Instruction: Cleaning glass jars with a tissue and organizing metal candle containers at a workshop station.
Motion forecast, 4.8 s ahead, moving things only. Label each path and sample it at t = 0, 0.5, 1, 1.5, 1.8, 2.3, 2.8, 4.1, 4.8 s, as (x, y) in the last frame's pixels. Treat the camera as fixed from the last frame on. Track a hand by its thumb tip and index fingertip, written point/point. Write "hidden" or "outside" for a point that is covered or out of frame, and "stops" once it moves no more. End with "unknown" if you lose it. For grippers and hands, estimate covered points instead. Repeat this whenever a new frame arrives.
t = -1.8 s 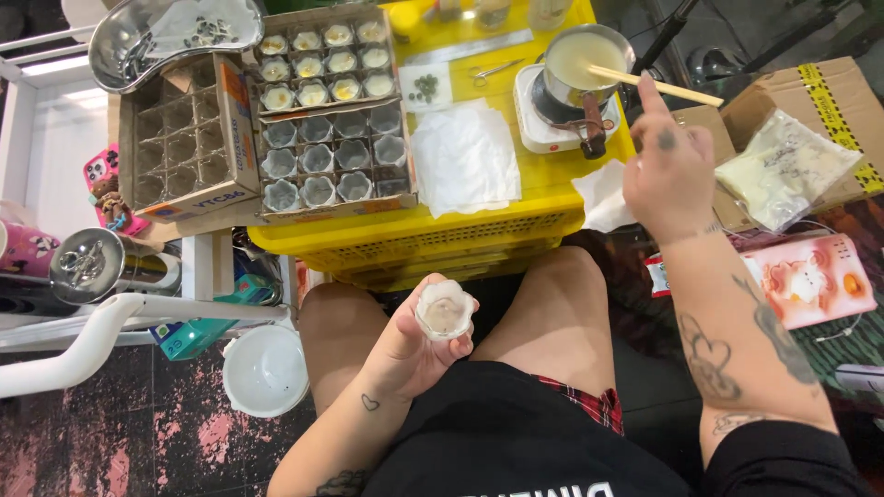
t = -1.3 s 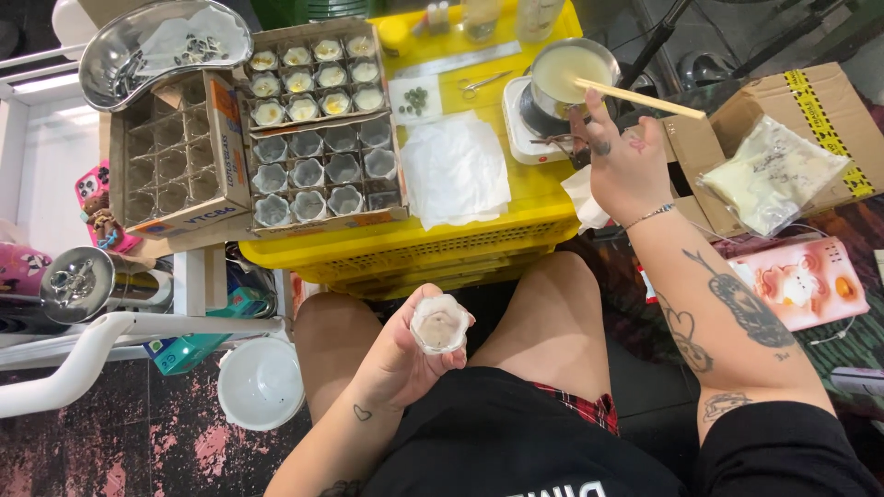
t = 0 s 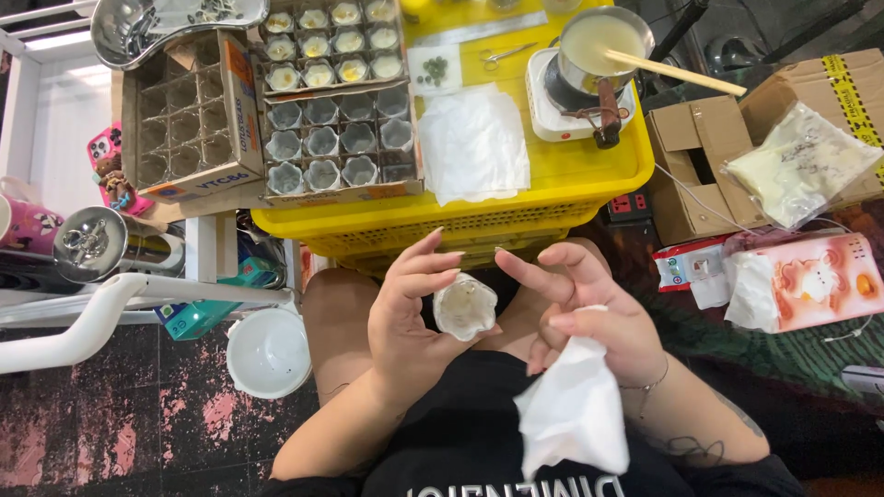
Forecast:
wax-coated scalloped glass jar: (464, 306) (472, 298) (464, 295) (458, 291) (460, 288) (453, 276) (447, 276) (471, 291) (463, 288)
crumpled white tissue: (573, 410) (546, 424) (536, 435) (528, 442) (518, 439) (584, 384) (604, 169) (611, 167) (647, 207)
left hand: (496, 329)/(453, 276) (496, 311)/(452, 266) (480, 289)/(450, 292) (462, 284)/(448, 296) (464, 281)/(456, 289) (472, 279)/(436, 272) (477, 284)/(422, 260) (499, 303)/(449, 269) (480, 290)/(447, 268)
right hand: (564, 321)/(542, 257) (545, 346)/(540, 269) (535, 360)/(527, 278) (523, 370)/(518, 282) (511, 368)/(510, 288) (599, 307)/(616, 218) (627, 123)/(646, 53) (644, 122)/(650, 53) (709, 158)/(787, 97)

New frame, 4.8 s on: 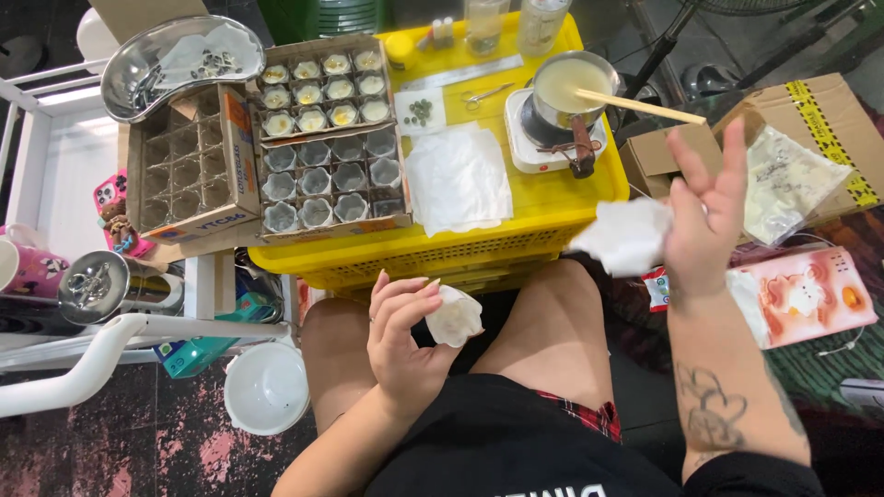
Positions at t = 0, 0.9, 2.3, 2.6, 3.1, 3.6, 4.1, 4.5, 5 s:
wax-coated scalloped glass jar: (453, 316) (475, 330) (478, 325) (462, 318) (467, 318) (455, 308) (484, 330) (498, 343) (486, 322)
crumpled white tissue: (624, 235) (505, 289) (488, 366) (494, 368) (479, 360) (487, 318) (502, 353) (515, 360) (503, 340)
left hand: (470, 317)/(437, 298) (495, 362)/(468, 307) (482, 340)/(463, 304) (483, 334)/(448, 295) (477, 336)/(453, 295) (472, 337)/(447, 282) (487, 354)/(479, 305) (487, 364)/(492, 322) (484, 344)/(477, 304)
right hand: (678, 189)/(740, 135) (561, 249)/(546, 219) (506, 305)/(469, 285) (505, 312)/(489, 299) (500, 313)/(474, 284) (508, 292)/(496, 271) (501, 300)/(473, 299) (489, 306)/(465, 310) (492, 288)/(467, 301)

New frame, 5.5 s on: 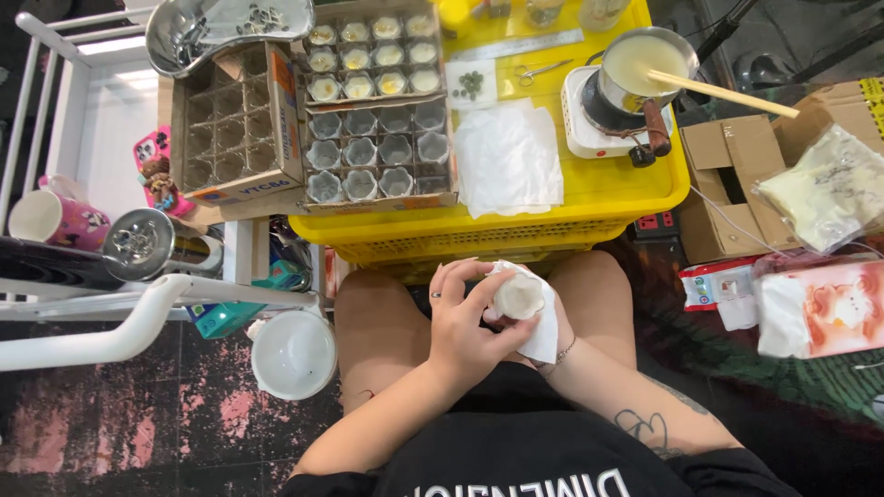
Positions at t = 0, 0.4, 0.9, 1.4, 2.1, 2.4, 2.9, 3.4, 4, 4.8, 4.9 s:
wax-coated scalloped glass jar: (518, 295) (446, 200) (440, 186) stops
crumpled white tissue: (540, 320) (523, 279) (529, 277) (527, 280) (480, 264) (441, 245) (461, 225) (458, 265) (471, 273) (464, 245) (458, 256)
small clear glass jar: (260, 157) (260, 157) (260, 157) (260, 157) (260, 157) (260, 157) hidden hidden (284, 167) (432, 276) (439, 277)
left hand: (530, 317)/(508, 275) (463, 218)/(435, 187) (455, 202)/(425, 179) (458, 205)/(411, 167) (445, 288)/(423, 249) (410, 271)/(417, 254) (296, 192)/(309, 172) (269, 162)/(255, 155) (277, 161)/(265, 154) (419, 267)/(418, 263) (440, 278)/(431, 274)
right hand: (517, 275)/(497, 283) (531, 249)/(514, 258) (538, 247)/(524, 257) (533, 249)/(520, 260) (476, 254)/(483, 246) (426, 258)/(427, 240) (459, 236)/(449, 240) (469, 268)/(451, 276) (483, 271)/(467, 284) (463, 250)/(440, 249) (463, 264)/(442, 260)

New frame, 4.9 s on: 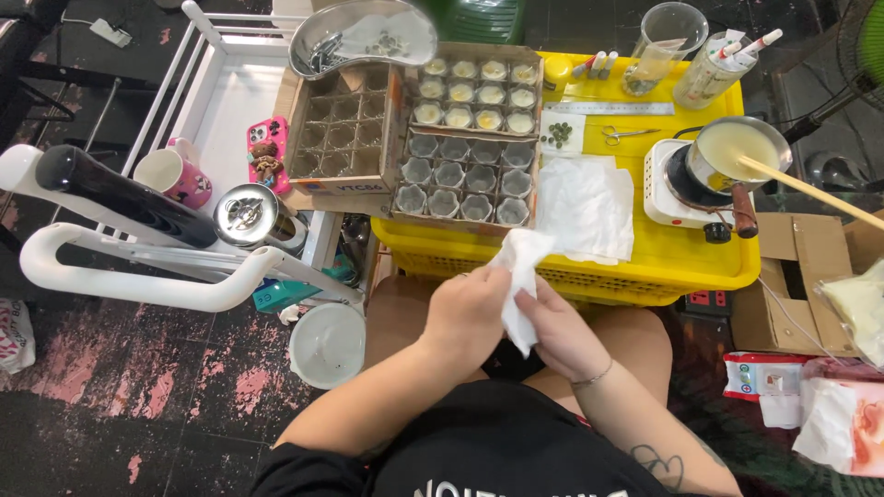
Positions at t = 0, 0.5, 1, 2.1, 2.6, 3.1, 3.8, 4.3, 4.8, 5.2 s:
crumpled white tissue: (521, 280) (553, 304) (541, 324) (529, 321) (532, 375) (522, 351) (519, 354) (517, 334) (515, 355) (506, 345)
small clear glass jar: (503, 297) (536, 319) (517, 320) (517, 325) (521, 334) (512, 341) (507, 348) (511, 331) (500, 322) (500, 345)
left hand: (505, 298)/(499, 293) (554, 354)/(549, 294) (527, 335)/(527, 305) (532, 338)/(511, 310) (530, 342)/(526, 320) (504, 308)/(516, 336) (502, 315)/(509, 337) (492, 300)/(501, 317) (496, 333)/(494, 309) (488, 301)/(500, 326)
right hand: (524, 289)/(503, 280) (549, 318)/(533, 292) (531, 335)/(527, 322) (529, 328)/(543, 323) (519, 349)/(513, 349) (530, 338)/(520, 321) (527, 346)/(505, 329) (524, 330)/(517, 311) (505, 332)/(510, 314) (519, 346)/(496, 332)

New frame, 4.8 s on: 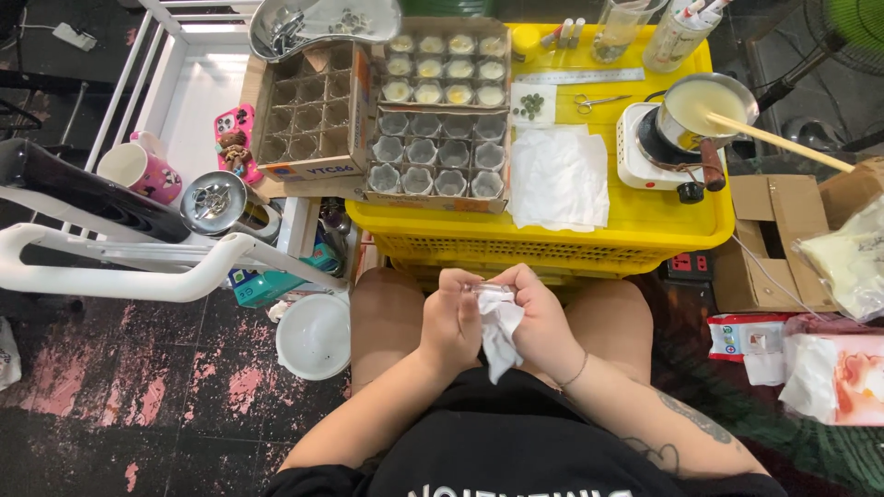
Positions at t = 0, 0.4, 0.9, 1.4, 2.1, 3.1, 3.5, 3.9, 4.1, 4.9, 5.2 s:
crumpled white tissue: (499, 329) (488, 317) (487, 313) (484, 338) (483, 320) (480, 301) (512, 273) (487, 293) (500, 296) (522, 287) (550, 321)
small clear glass jar: (482, 297) (483, 320) (480, 311) (476, 307) (476, 291) (478, 310) (470, 280) (474, 271) (487, 287) (332, 141) (341, 149)
left hand: (475, 304)/(474, 282) (469, 277)/(483, 302) (464, 285)/(467, 297) (466, 297)/(469, 297) (454, 277)/(466, 278) (476, 269)/(490, 307) (437, 259)/(476, 272) (476, 277)/(482, 252) (496, 300)/(496, 251) (350, 143)/(341, 143) (356, 148)/(350, 158)
right hand: (488, 307)/(491, 289) (501, 318)/(477, 305) (488, 313)/(491, 284) (472, 316)/(477, 273) (474, 309)/(484, 259) (490, 308)/(457, 312) (513, 276)/(527, 253) (498, 292)/(492, 279) (506, 285)/(501, 270) (534, 259)/(521, 251) (554, 288)/(543, 288)

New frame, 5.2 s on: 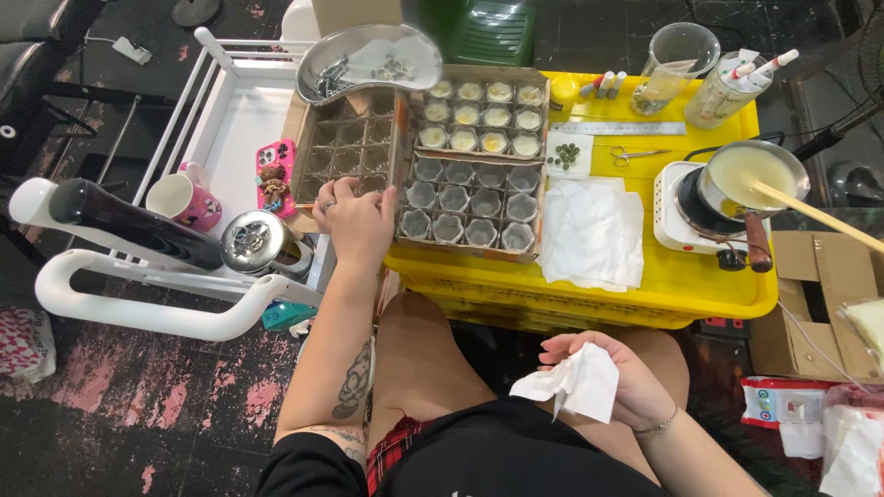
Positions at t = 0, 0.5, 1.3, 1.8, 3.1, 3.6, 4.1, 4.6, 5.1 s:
crumpled white tissue: (576, 382) (567, 372) (600, 354) (597, 356) (615, 394) (600, 395) (589, 401) (613, 367) (585, 364)
small clear glass jar: (376, 157) (378, 155) (397, 148) (595, 368) (618, 431) (598, 418) (589, 423) (612, 402) (596, 407)
left hand: (389, 190)/(381, 199) (385, 163)/(378, 161) (382, 153)/(383, 157) (575, 370)/(583, 369) (583, 428)/(612, 432) (587, 421)/(591, 407) (596, 447)/(577, 421) (589, 425)/(605, 409) (584, 427)/(595, 410)
right hand: (582, 348)/(570, 347) (577, 346)/(555, 339) (614, 321)/(590, 315) (578, 337)/(570, 309) (598, 387)/(590, 376) (599, 379)/(600, 361) (580, 388)/(572, 376) (602, 364)/(589, 356) (595, 361)/(569, 357)

